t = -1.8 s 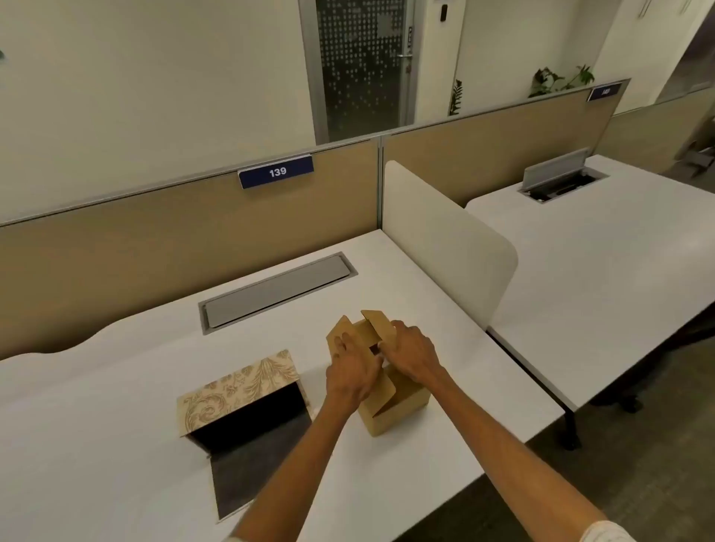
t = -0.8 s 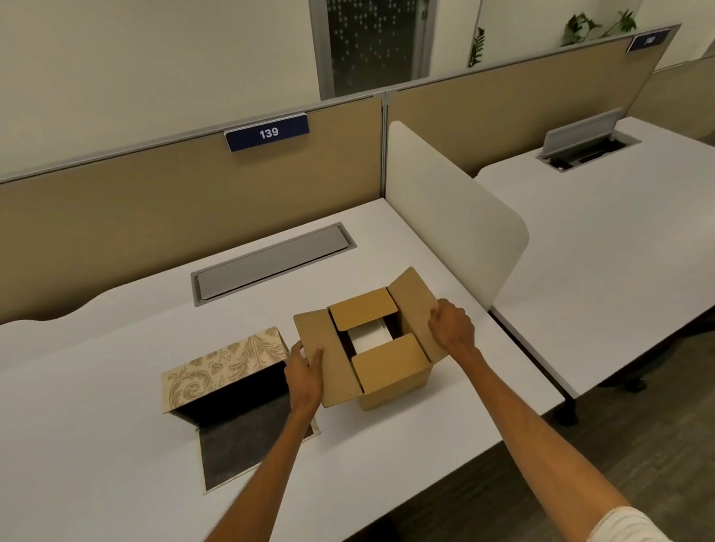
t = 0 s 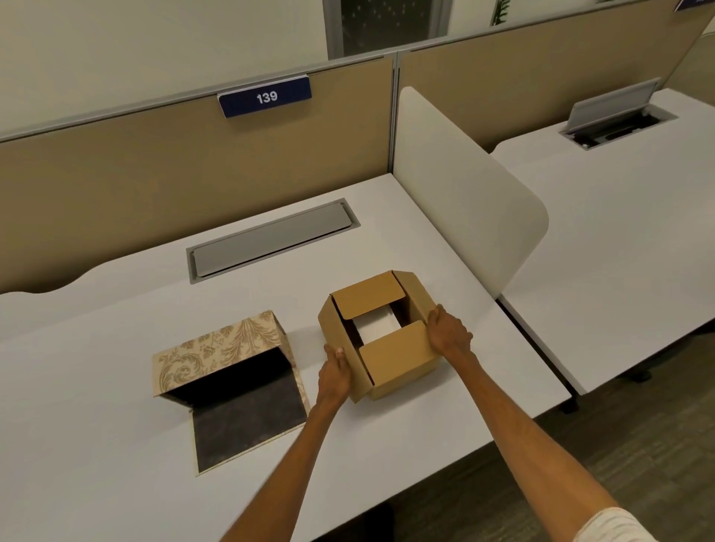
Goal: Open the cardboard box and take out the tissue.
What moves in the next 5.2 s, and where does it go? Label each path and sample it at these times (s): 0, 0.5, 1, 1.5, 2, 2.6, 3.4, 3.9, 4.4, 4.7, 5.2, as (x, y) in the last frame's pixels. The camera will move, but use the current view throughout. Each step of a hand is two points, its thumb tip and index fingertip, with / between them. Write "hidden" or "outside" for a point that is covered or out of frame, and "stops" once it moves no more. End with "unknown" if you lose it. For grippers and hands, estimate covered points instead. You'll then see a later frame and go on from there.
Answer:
left hand: (342, 348)/(327, 341) (364, 332)/(312, 297) (362, 307)/(359, 293) (339, 263)/(346, 243) (352, 286)/(352, 273) (340, 289)/(344, 292) (376, 290)/(339, 305) (377, 291)/(343, 306) (374, 292)/(354, 305) (371, 300)/(349, 312) (377, 299)/(374, 310)
right hand: (437, 310)/(442, 305) (393, 346)/(403, 306) (403, 343)/(401, 326) (418, 366)/(415, 368) (418, 392)/(415, 371) (422, 379)/(417, 363) (377, 346)/(403, 328) (373, 353)/(399, 341) (370, 353)/(393, 345) (369, 350)/(385, 347) (378, 335)/(385, 341)

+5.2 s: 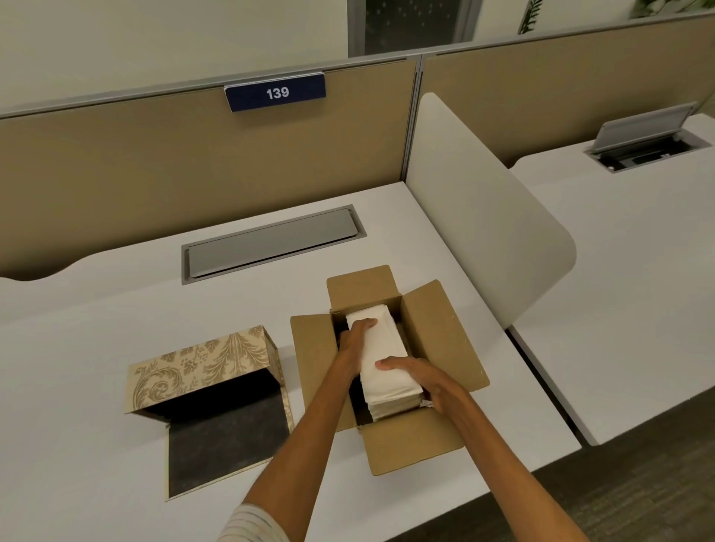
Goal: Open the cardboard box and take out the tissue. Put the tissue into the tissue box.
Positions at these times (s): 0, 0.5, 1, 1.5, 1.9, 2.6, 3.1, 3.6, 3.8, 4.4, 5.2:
stack of white tissues: (383, 360) (384, 368) (173, 459) (109, 479) (146, 467) (126, 473) (120, 473) (115, 467) (104, 477) (61, 521) outside
left hand: (378, 322)/(373, 332) (344, 317)/(345, 315) (155, 412)/(186, 376) (116, 453)/(141, 443) (158, 444)/(156, 429) (155, 438)/(130, 427) (200, 433)/(182, 405) (196, 433)/(181, 407) (194, 432)/(181, 407) (200, 461)/(181, 427) (171, 453)/(155, 426)
right hand: (376, 366)/(383, 371) (397, 372)/(393, 359) (245, 414)/(256, 408) (192, 412)/(216, 393) (224, 410)/(260, 389) (237, 398)/(278, 373) (220, 420)/(234, 388) (223, 420)/(237, 388) (221, 420)/(235, 388) (204, 451)/(225, 402) (219, 420)/(234, 391)

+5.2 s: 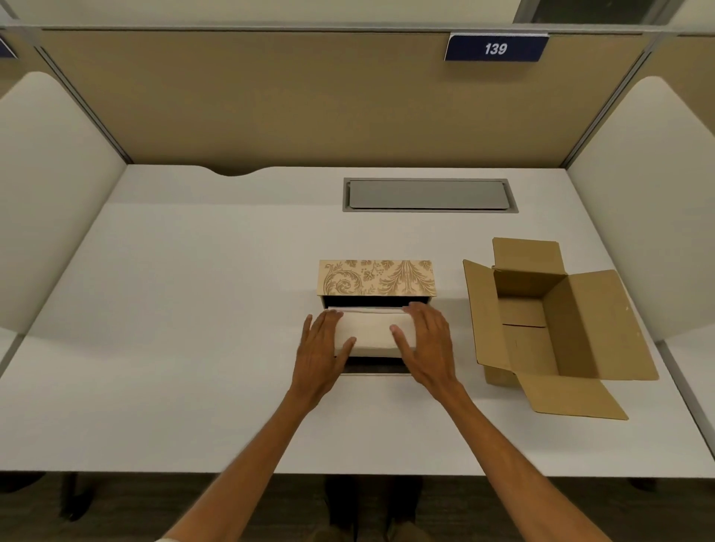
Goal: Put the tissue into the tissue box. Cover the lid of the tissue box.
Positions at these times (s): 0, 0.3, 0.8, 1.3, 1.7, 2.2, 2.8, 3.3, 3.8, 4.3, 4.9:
stack of white tissues: (373, 332) (375, 335) (372, 335) (373, 347) stops
floral patterned tissue box: (377, 291) (377, 291) (377, 291) (379, 287) (378, 287) (378, 299) (376, 323) (376, 333) stops
left hand: (351, 337)/(338, 313) (312, 305)/(300, 305) (328, 320)/(327, 324) (356, 283)/(337, 258) (373, 307)/(348, 257) (364, 302)/(342, 271) (358, 334)/(342, 310) (361, 360)/(343, 329) (342, 380)/(342, 345) (342, 380)/(341, 349) (360, 358)/(338, 327)
right hand: (397, 324)/(407, 306) (420, 314)/(449, 307) (415, 321)/(432, 319) (403, 283)/(431, 263) (389, 295)/(410, 255) (396, 314)/(419, 270) (401, 335)/(420, 307) (401, 354)/(421, 324) (398, 371)/(423, 340) (395, 374)/(422, 342) (392, 363)/(417, 335)

